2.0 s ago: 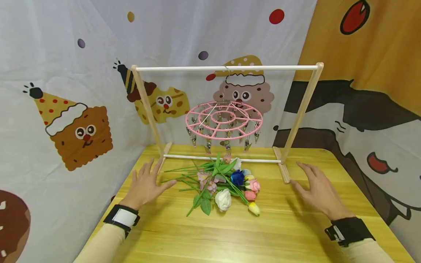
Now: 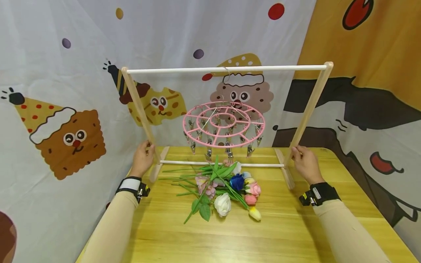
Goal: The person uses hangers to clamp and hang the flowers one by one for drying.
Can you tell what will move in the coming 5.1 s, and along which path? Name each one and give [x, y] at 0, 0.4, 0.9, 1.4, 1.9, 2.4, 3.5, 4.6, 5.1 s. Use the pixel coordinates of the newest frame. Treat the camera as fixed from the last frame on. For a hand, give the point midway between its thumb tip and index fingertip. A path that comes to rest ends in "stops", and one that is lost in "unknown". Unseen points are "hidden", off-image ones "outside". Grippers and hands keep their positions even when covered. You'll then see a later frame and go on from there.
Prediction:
wooden rack with white rails: [227, 69] [228, 71] [230, 73] [232, 74] stops
pink round clip hanger: [224, 122] [226, 126] [227, 128] [229, 131] stops
left hand: [154, 144] [151, 147] [151, 149] [150, 153] [150, 156] [150, 156] [189, 182] [215, 195] [215, 195]
right hand: [296, 148] [298, 150] [301, 154] [304, 156] [305, 158] [306, 157] [253, 207] [249, 216] [250, 214]

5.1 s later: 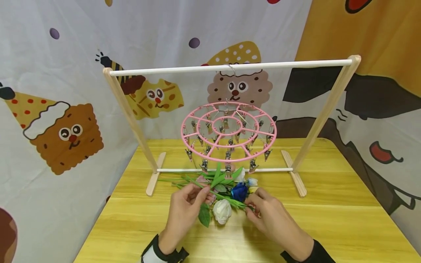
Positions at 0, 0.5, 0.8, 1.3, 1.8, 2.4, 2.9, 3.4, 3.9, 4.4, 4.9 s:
yellow tulip: [235, 202] [237, 198] [237, 195] [248, 183] [271, 170] [270, 169] [264, 170] [250, 174] [243, 174] [241, 175] [239, 174]
left hand: [212, 191] [227, 190] [232, 188] [221, 178] [239, 182] [254, 172] [255, 170] [246, 168] [241, 165] stops
right hand: [248, 210] [235, 198] [237, 196] [249, 181] [275, 167] [276, 164] [273, 167] [265, 170] [258, 173] [253, 174] [252, 173]

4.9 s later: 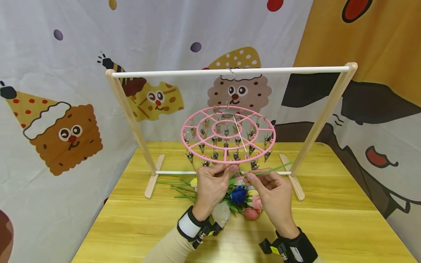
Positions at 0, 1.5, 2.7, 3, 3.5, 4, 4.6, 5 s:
yellow tulip: [239, 176] [242, 179] [221, 175] [211, 174] [204, 171] [209, 175] stops
left hand: [240, 166] [237, 169] [212, 163] [204, 159] [195, 155] [189, 182] [203, 213] [204, 211]
right hand: [251, 175] [251, 181] [256, 188] [254, 191] [246, 198] [227, 204] [218, 204] [217, 203]

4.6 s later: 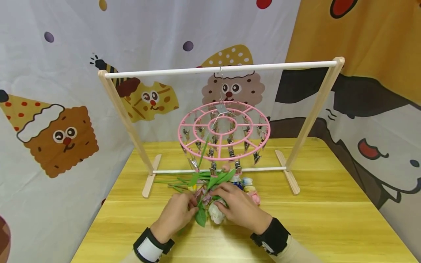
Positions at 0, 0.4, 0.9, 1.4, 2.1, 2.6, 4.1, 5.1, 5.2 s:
pale pink tulip: [205, 176] [212, 180] [220, 185] [227, 186] [229, 189] [233, 184] [251, 180] stops
left hand: [199, 210] [200, 208] [205, 202] [212, 199] [217, 192] [230, 169] [207, 158] [186, 143] [185, 141]
right hand: [214, 201] [213, 200] [213, 197] [220, 196] [228, 193] [235, 191] [266, 181] stops

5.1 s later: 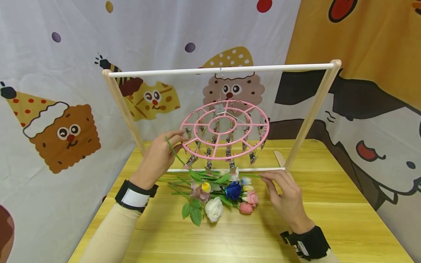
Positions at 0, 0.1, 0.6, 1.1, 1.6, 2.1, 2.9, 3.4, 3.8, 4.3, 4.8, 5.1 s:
yellow tulip: [190, 169] [190, 169] [190, 169] [190, 169] [183, 149] stops
pale pink tulip: [250, 176] [250, 176] [251, 178] [251, 179] [253, 179] [258, 178] [257, 170] [254, 174] [240, 176] [229, 174] [223, 173] [220, 172]
left hand: [187, 142] [186, 140] [183, 129] [184, 126] [183, 126] [179, 159] [201, 160] [203, 162] [205, 164] [206, 165] [206, 162] [207, 162]
right hand: [265, 178] [265, 178] [263, 180] [260, 180] [260, 180] [260, 177] [257, 166] [255, 171] [246, 173] [236, 175] [229, 173] [228, 174]

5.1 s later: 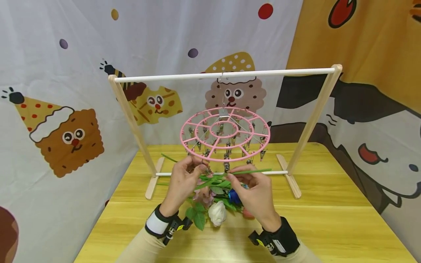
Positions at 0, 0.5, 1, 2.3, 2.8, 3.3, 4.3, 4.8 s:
pale pink tulip: [224, 175] [220, 175] [217, 174] [199, 174] [188, 171] [188, 161] [185, 140] [185, 140]
left hand: [210, 165] [212, 166] [212, 165] [197, 155] [189, 151] [186, 148] [196, 187] [199, 183]
right hand: [231, 177] [228, 178] [226, 177] [235, 186] [240, 189] [240, 191] [226, 189] [220, 185]

